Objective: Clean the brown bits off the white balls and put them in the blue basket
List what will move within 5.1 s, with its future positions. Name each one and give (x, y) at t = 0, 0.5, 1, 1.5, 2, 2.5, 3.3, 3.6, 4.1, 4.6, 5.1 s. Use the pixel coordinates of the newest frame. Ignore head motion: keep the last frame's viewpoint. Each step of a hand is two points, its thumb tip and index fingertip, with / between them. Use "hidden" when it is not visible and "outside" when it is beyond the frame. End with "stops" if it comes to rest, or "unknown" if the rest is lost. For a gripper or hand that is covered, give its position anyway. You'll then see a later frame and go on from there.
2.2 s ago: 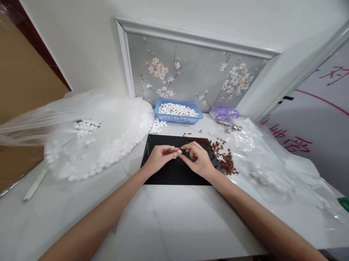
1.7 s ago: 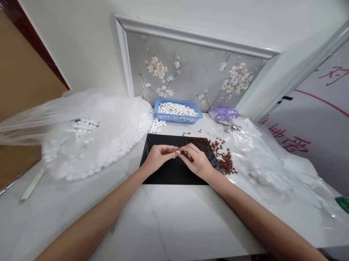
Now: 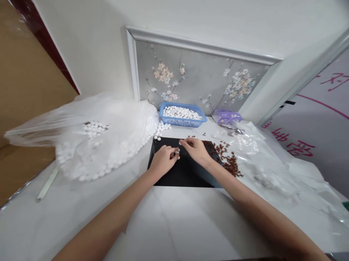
white ball: (181, 142) (187, 156) (179, 149) (183, 150) (186, 155) (185, 155) (188, 155) (187, 155) (185, 152) (172, 148) (171, 151)
white ball: (159, 138) (159, 138) (159, 138) (159, 138) (159, 138) (159, 138) (159, 138) (159, 138) (160, 142) (162, 145) (163, 148)
left hand: (178, 153)/(180, 151) (188, 158)/(187, 157) (179, 146)/(177, 146) (185, 154)/(182, 151) (187, 158)/(185, 155) (187, 159)/(184, 156) (187, 156)/(184, 155) (188, 157)/(186, 157) (186, 154)/(183, 154) (172, 148)/(172, 147) (162, 148)/(166, 146)
right hand: (180, 140)/(181, 147) (188, 151)/(191, 163) (211, 150)/(208, 151) (196, 150)/(196, 153) (190, 155)/(191, 160) (189, 156)/(190, 159) (189, 158)/(189, 154) (190, 160)/(187, 159) (191, 160)/(186, 156) (193, 151)/(188, 149) (197, 149)/(195, 149)

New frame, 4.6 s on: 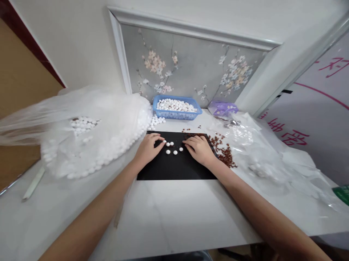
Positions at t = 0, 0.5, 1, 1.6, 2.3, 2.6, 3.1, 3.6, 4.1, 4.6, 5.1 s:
white ball: (153, 142) (154, 143) (161, 135) (182, 148) (182, 147) (181, 148) (183, 148) (172, 140) stops
white ball: (149, 137) (149, 137) (149, 137) (149, 137) (149, 137) (149, 137) (149, 137) hidden hidden hidden (155, 132)
left hand: (165, 142)/(165, 141) (154, 143)/(158, 141) (164, 137)/(165, 137) (183, 150)/(180, 150) (181, 149)/(180, 149) (180, 149)/(178, 150) (180, 147)/(179, 149) (173, 141)/(170, 142) (157, 142)/(163, 137) (150, 143)/(157, 140) (158, 134)/(157, 134)
right hand: (186, 145)/(182, 143) (190, 142)/(188, 143) (192, 143)/(190, 143) (189, 148)/(187, 148) (184, 152)/(183, 148) (184, 152)/(181, 149) (183, 151)/(181, 148) (203, 141)/(202, 138) (201, 141)/(200, 142) (202, 138)/(200, 135) (200, 137)/(199, 137)

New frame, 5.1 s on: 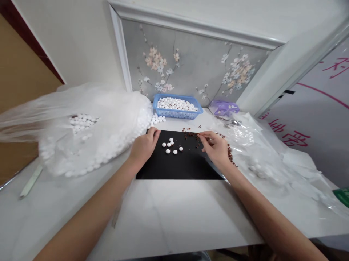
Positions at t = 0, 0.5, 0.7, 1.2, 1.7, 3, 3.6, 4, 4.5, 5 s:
white ball: (155, 130) (181, 144) (183, 146) (184, 149) (184, 149) (163, 141) stops
white ball: hidden hidden hidden hidden hidden hidden hidden hidden (151, 133) (179, 142)
left hand: (158, 133)/(157, 133) (183, 146)/(184, 144) (184, 147)/(185, 144) (185, 150)/(184, 150) (183, 149)/(182, 149) (159, 139)/(156, 131) (152, 137)/(153, 131) (147, 136)/(151, 134) (151, 136)/(156, 136) (180, 144)/(180, 140)
right hand: (201, 137)/(200, 136) (198, 141)/(195, 140) (194, 142)/(192, 143) (190, 147)/(188, 149) (185, 152)/(185, 149) (206, 144)/(204, 144) (206, 145)/(203, 146) (202, 146)/(198, 143) (203, 150)/(202, 150) (196, 143)/(194, 145)

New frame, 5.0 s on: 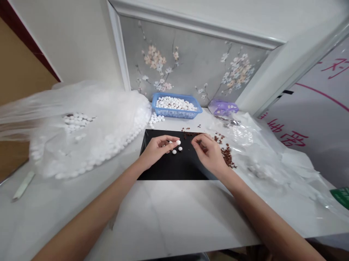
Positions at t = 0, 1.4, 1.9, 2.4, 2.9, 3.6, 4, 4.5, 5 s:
white ball: (178, 142) (184, 150) (183, 149) (178, 141) (160, 141) stops
white ball: hidden hidden hidden hidden hidden hidden (151, 131) (165, 136) (187, 150)
left hand: (179, 144)/(179, 140) (182, 151)/(183, 151) (182, 150)/(183, 150) (177, 143)/(176, 143) (159, 141)/(157, 141) (156, 136)/(158, 129) (150, 135)/(153, 132) (167, 136)/(167, 135) (186, 150)/(185, 148)
right hand: (195, 143)/(193, 145) (186, 154)/(186, 150) (185, 153)/(184, 152) (198, 141)/(197, 139) (198, 147)/(196, 149) (197, 141)/(195, 140) (197, 140)/(195, 139) (198, 140)/(196, 138) (193, 145)/(191, 146)

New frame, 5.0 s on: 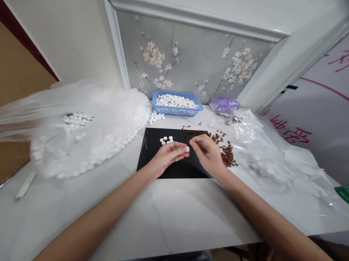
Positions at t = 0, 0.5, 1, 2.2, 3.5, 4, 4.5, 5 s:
white ball: (187, 149) (186, 149) (185, 147) (182, 146) (168, 143) stops
white ball: hidden hidden hidden hidden (147, 124) (181, 143) (191, 147) (190, 145)
left hand: (186, 149)/(186, 146) (185, 148)/(184, 148) (183, 147)/(183, 146) (183, 145)/(181, 146) (150, 125)/(152, 123) (185, 142)/(183, 140) (196, 148)/(193, 145) (194, 145)/(191, 144)
right hand: (193, 143)/(191, 144) (190, 146)/(188, 148) (187, 150)/(186, 146) (188, 148)/(186, 142) (199, 140)/(195, 138) (195, 144)/(192, 143) (195, 138)/(191, 136) (197, 143)/(194, 136)

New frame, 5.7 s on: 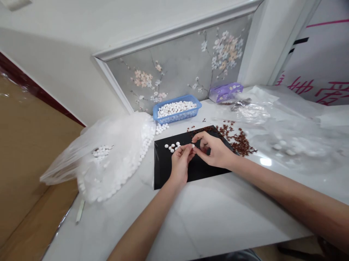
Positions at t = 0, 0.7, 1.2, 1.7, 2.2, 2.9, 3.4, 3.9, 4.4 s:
white ball: (193, 146) (195, 148) (199, 150) (201, 156) (201, 156) (201, 156) hidden hidden hidden
white ball: hidden hidden hidden hidden hidden (164, 136) (190, 147) stops
left hand: (192, 145)/(193, 147) (194, 147)/(195, 149) (198, 148)/(198, 151) (201, 157)/(202, 154) (161, 137)/(163, 131) (166, 137)/(166, 135) (190, 150)/(188, 149) (190, 152)/(191, 151) (189, 151)/(190, 153)
right hand: (196, 149)/(194, 141) (197, 151)/(197, 145) (199, 146)/(198, 138) (206, 141)/(201, 139) (205, 139)/(201, 141) (204, 138)/(198, 137) (196, 146)/(189, 142) (196, 147)/(189, 143) (193, 153)/(189, 146)

